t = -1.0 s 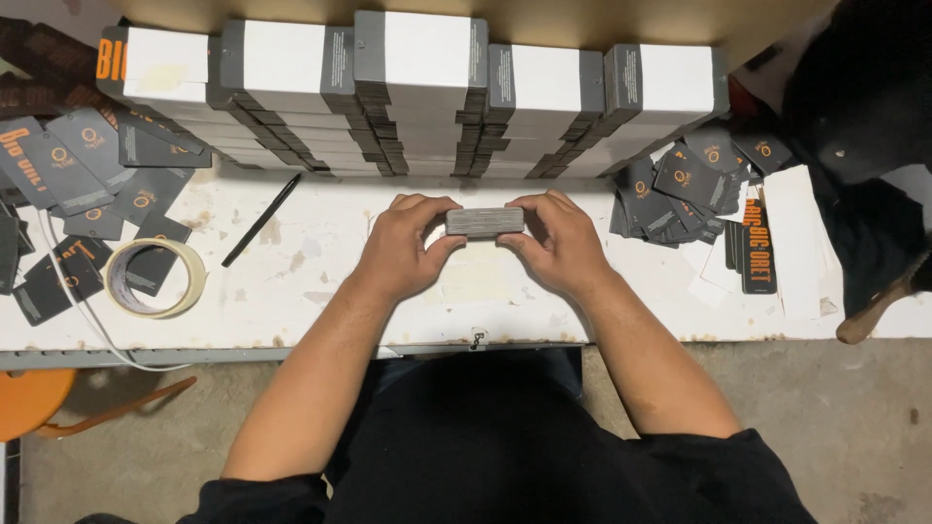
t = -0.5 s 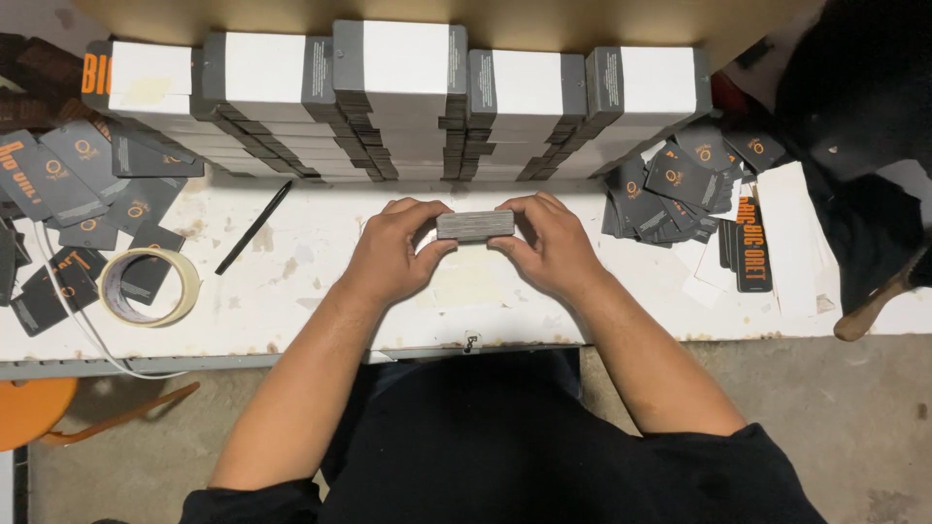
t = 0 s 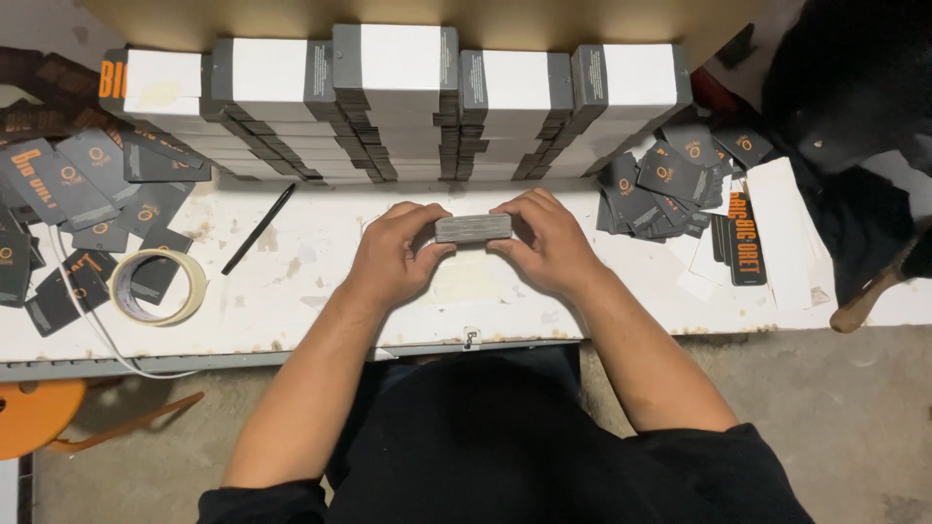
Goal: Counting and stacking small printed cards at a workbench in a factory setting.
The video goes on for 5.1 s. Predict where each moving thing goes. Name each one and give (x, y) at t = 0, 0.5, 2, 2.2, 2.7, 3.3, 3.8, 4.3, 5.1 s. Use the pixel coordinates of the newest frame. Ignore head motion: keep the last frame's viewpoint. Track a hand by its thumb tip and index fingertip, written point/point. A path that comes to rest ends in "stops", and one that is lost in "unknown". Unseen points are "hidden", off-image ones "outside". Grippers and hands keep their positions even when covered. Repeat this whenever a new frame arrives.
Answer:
stack of dark gray printed cards: (473, 229) (480, 241) (489, 264) (474, 247) (478, 229) (479, 228) (479, 228) (479, 231) (497, 239)
left hand: (457, 242)/(448, 218) (461, 255)/(458, 231) (491, 271)/(489, 245) (472, 254)/(473, 231) (484, 240)/(469, 227) (478, 233)/(467, 230) (479, 232)/(466, 232) (490, 242)/(471, 225) (504, 250)/(490, 226)
right hand: (488, 241)/(494, 214) (495, 253)/(506, 206) (482, 274)/(488, 241) (480, 263)/(491, 204) (451, 239)/(489, 199) (451, 239)/(489, 203) (449, 242)/(487, 202) (575, 234)/(599, 209) (782, 246)/(826, 229)

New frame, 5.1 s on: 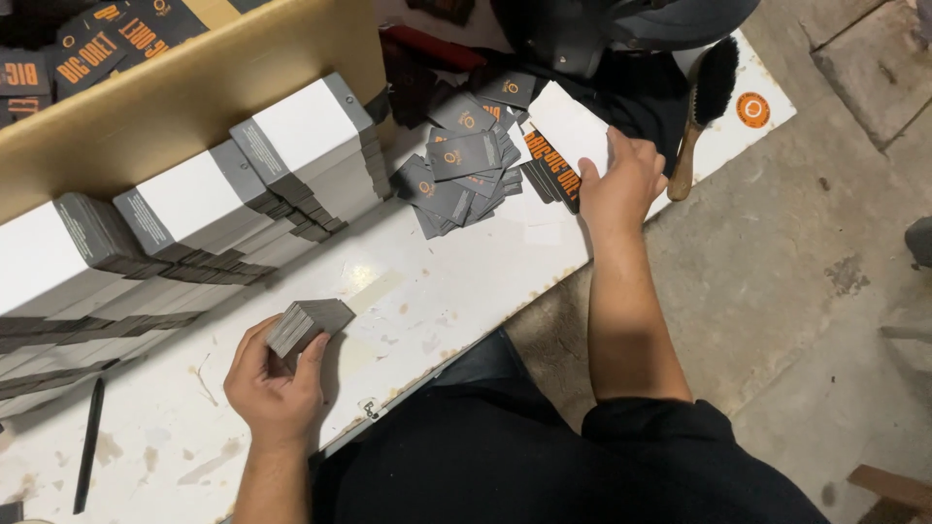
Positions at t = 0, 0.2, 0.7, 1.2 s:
stack of dark gray printed cards: (309, 327) (304, 326) (286, 347) (149, 423)
yellow and white paper strip: (582, 135) (585, 138) (472, 226) (303, 357)
left hand: (321, 335)/(296, 319) (314, 335)/(288, 321) (285, 358)/(269, 351) (154, 439)/(134, 421)
right hand: (586, 164)/(610, 131) (597, 156)/(606, 142) (492, 215)/(479, 190) (327, 347)/(319, 363)

